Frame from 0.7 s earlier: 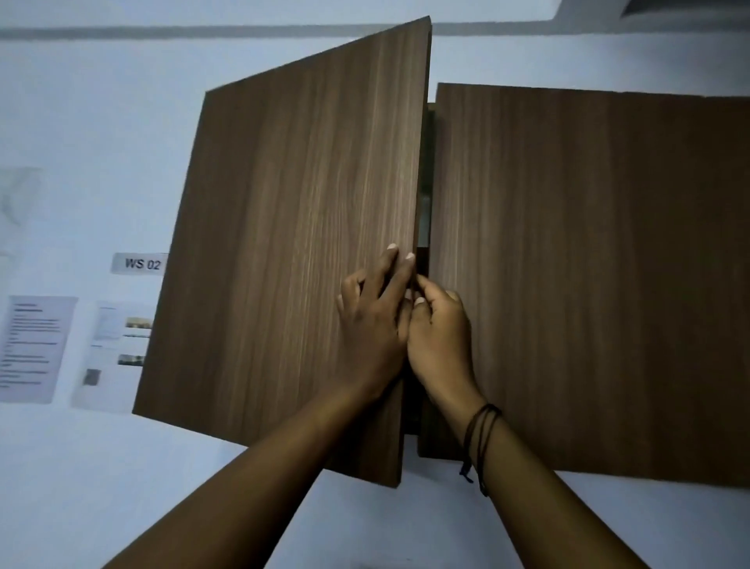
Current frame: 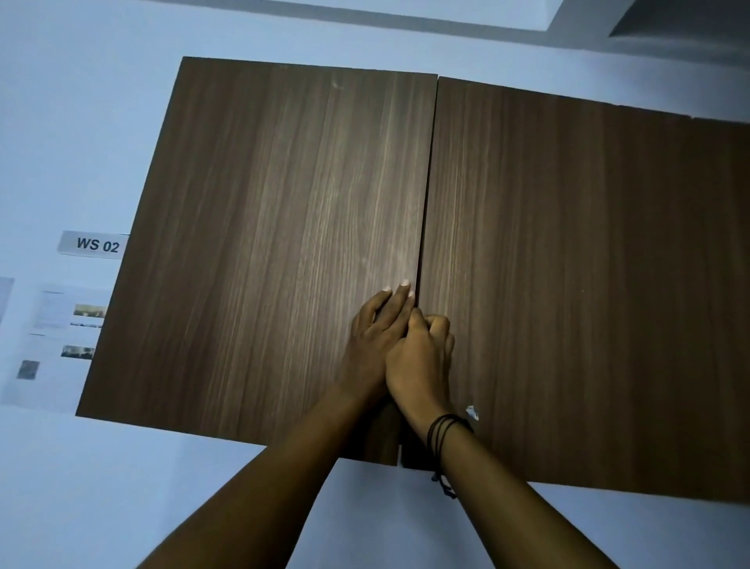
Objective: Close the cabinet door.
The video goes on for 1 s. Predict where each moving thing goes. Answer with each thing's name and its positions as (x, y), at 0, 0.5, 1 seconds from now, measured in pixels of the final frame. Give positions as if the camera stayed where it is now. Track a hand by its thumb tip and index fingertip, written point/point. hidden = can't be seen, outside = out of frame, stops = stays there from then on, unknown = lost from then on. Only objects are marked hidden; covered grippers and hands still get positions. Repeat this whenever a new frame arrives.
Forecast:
left hand: (422, 337)/(411, 299) (417, 348)/(407, 307) (403, 347)/(400, 307)
right hand: (408, 335)/(411, 307) (413, 352)/(418, 323) (414, 349)/(435, 311)

